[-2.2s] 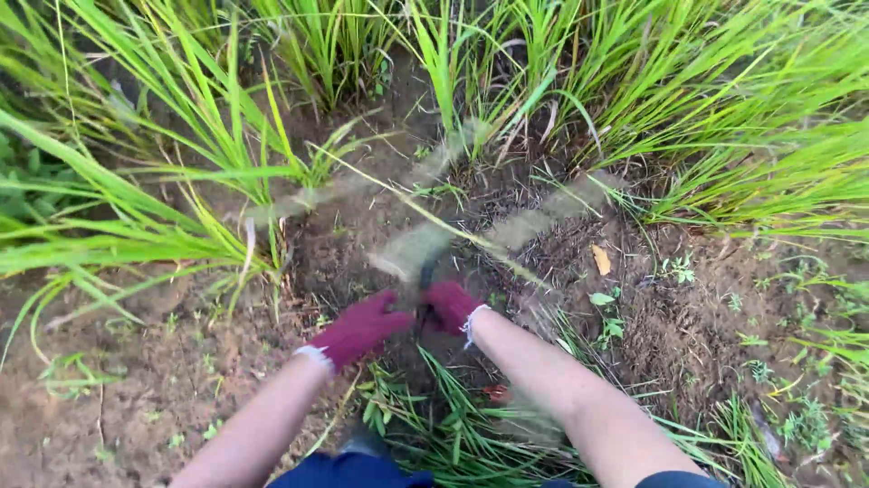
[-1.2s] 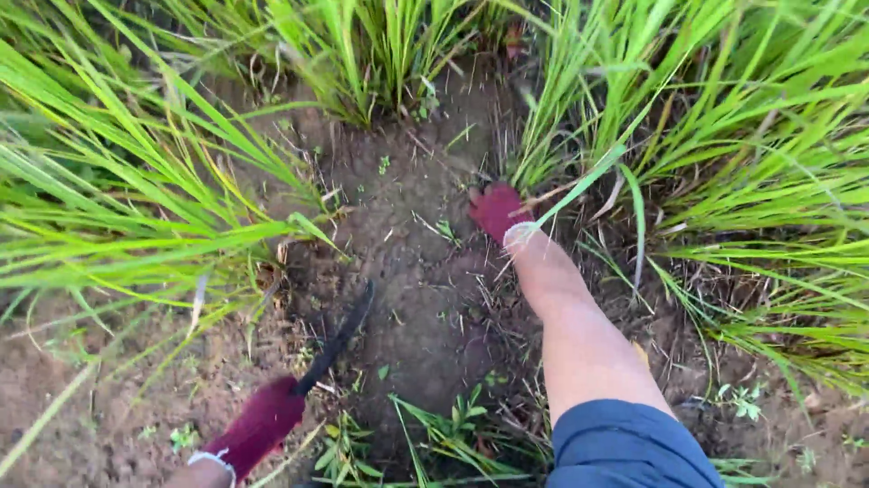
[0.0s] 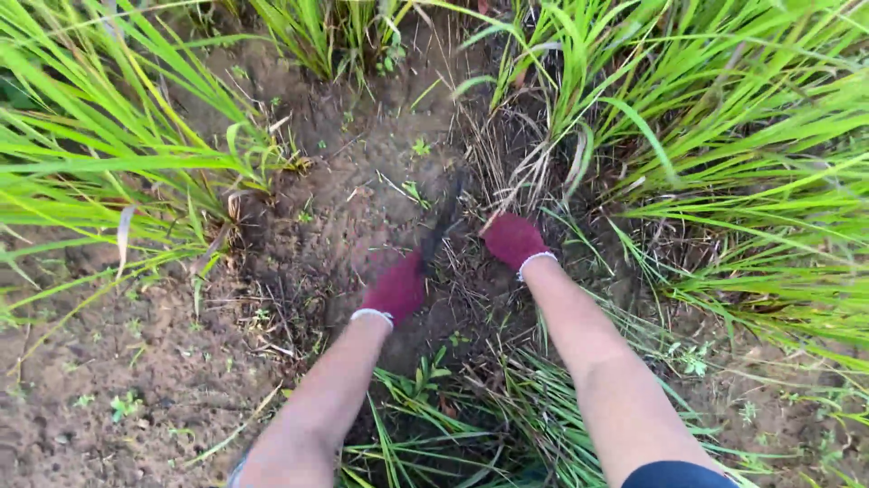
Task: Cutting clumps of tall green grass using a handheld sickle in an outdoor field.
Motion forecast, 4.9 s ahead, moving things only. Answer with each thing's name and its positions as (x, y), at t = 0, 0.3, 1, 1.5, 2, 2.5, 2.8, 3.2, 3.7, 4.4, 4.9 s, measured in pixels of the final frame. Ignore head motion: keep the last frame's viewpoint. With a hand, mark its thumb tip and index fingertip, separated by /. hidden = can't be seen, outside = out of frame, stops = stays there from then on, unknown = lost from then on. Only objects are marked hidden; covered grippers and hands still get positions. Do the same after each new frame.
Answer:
curved metal sickle: (437, 237) (384, 181) (437, 214) (404, 232) (422, 198) (466, 242) (514, 293) (532, 151) (565, 324) (448, 253) (449, 279)
bunch of long green grass: (611, 305) (597, 304) (640, 289) (601, 238) (654, 346) (651, 473) (538, 415) stops
left hand: (410, 265)/(407, 238) (387, 222)/(367, 193) (412, 230)/(406, 209) (388, 264)/(387, 243) (400, 241)/(398, 221) (459, 274)/(457, 266) (486, 318)/(487, 303) (513, 262)/(513, 228) (532, 337)/(541, 326) (436, 300)/(432, 290) (423, 317)/(423, 297)
right hand: (482, 234)/(490, 229) (481, 234)/(491, 227) (505, 256)/(498, 243) (490, 174)/(491, 168) (526, 305)/(519, 284) (655, 484)/(658, 463) (651, 452)/(659, 414) (630, 382)/(637, 364) (730, 386)/(774, 350) (589, 339)/(589, 339) (577, 211)/(578, 203)

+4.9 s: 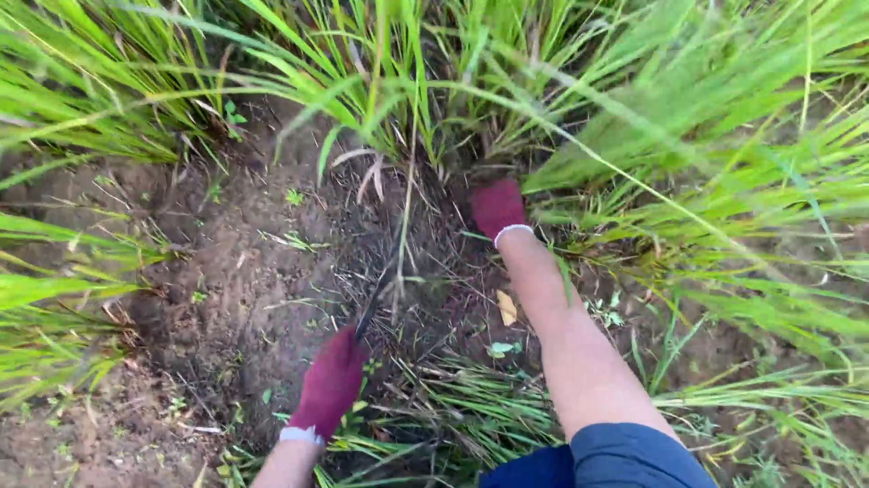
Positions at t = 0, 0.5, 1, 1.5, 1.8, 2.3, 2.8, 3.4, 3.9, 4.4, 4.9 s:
curved metal sickle: (373, 305) (444, 227) (492, 196) (465, 235) (517, 237) (548, 235) (553, 218) (565, 256) (564, 254) (540, 272) (405, 305)
bunch of long green grass: (597, 156) (630, 258) (637, 264) (671, 357) (686, 289) (705, 305) (713, 322) (708, 310) (694, 349) (696, 416) (553, 417)
left hand: (358, 350)/(353, 330) (429, 251)/(437, 214) (453, 230)/(445, 227) (437, 258)/(451, 224) (479, 271)/(489, 243) (514, 279)/(528, 253) (524, 271)/(517, 261) (526, 293)/(536, 264) (518, 284)/(537, 258) (502, 312)/(508, 282) (377, 342)/(377, 330)
right hand: (479, 203)/(480, 196) (498, 234)/(501, 228) (510, 243)/(514, 250) (537, 317)/(538, 312) (565, 263)/(569, 259) (588, 289)/(594, 274) (614, 303)/(615, 296) (598, 256)/(598, 234) (600, 301)/(605, 299) (607, 365)/(610, 358) (541, 389)/(523, 354)

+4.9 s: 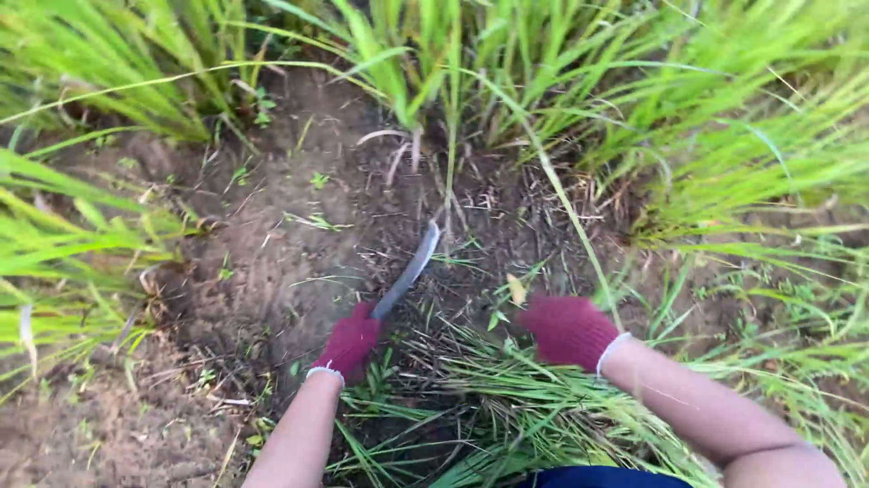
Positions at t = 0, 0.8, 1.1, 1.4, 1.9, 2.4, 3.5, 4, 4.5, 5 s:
curved metal sickle: (402, 282) (322, 278) (362, 231) (328, 105) (403, 190) (404, 175) (403, 182) (409, 148) (391, 215) (398, 238)
bunch of long green grass: (428, 75) (545, 153) (541, 260) (555, 261) (559, 270) (556, 288) (538, 240) (549, 261) (569, 310) (477, 375)
left hand: (374, 317)/(374, 307) (327, 310)/(334, 320) (342, 271)/(336, 263) (357, 189)/(344, 163) (379, 207)/(383, 192) (377, 211)/(382, 194) (368, 197)/(364, 198) (382, 174)/(375, 187) (382, 219)/(373, 226) (380, 262)/(371, 271)
right hand: (536, 355)/(517, 324) (447, 167)/(456, 172) (450, 192)/(458, 191) (449, 198)/(452, 198) (448, 196)/(451, 196) (454, 230)/(459, 233) (459, 200)/(462, 197) (466, 228)/(467, 223) (476, 298)/(477, 287) (427, 316)/(433, 301)

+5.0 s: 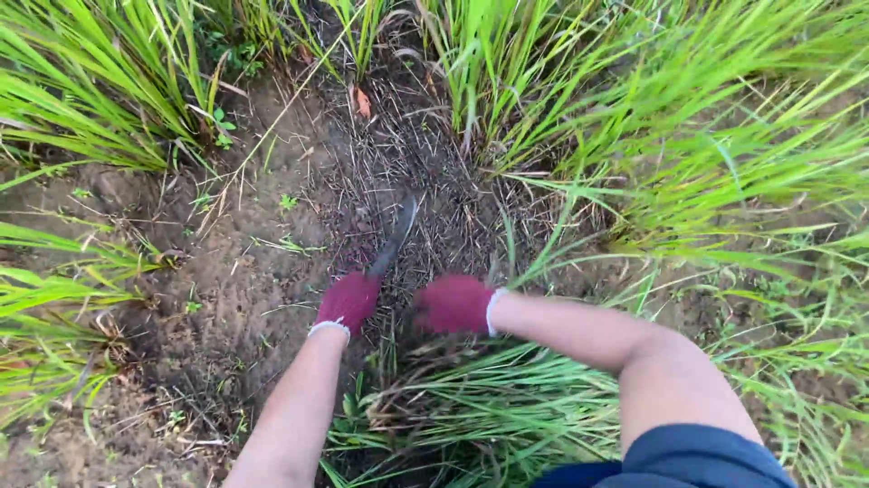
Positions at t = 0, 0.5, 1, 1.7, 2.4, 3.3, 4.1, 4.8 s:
curved metal sickle: (390, 251) (396, 235) (439, 207) (424, 229) (427, 239) (471, 248) (497, 250) (484, 237)
bunch of long green grass: hidden (574, 186) (582, 270) (617, 259) (636, 254) (649, 323) (654, 418) hidden
left hand: (373, 276)/(363, 285) (372, 271)/(363, 280) (419, 223)/(419, 214) (401, 269)/(393, 272) (403, 275)/(391, 282) (463, 261)/(455, 265) (468, 274)/(456, 280) (457, 260)/(447, 266)
right hand: (423, 329)/(428, 313) (489, 204)/(490, 196) (489, 240)/(487, 239) (506, 243)/(499, 238) (547, 238)/(553, 238) (560, 280)/(563, 275) (622, 392)/(623, 387) (568, 209)/(572, 197)

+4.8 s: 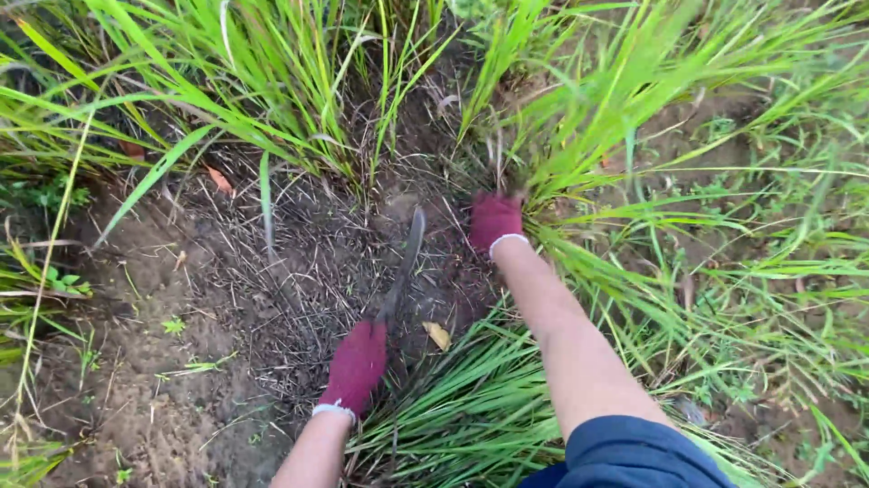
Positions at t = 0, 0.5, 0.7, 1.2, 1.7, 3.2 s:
curved metal sickle: (401, 285) (440, 236) (406, 170) (446, 252) (450, 229) (502, 190)
bunch of long green grass: (577, 258) (607, 295) (606, 312) (616, 304) (636, 327) (641, 333)
left hand: (380, 323)/(373, 330) (412, 264)/(406, 267) (408, 241)/(398, 245) (411, 269)/(404, 273) (430, 269)/(418, 274) (464, 249)/(454, 252)
right hand: (479, 215)/(479, 200) (492, 242)/(494, 240) (489, 243)/(493, 243) (500, 257)/(500, 255) (521, 306)/(522, 303) (527, 269)/(528, 269)

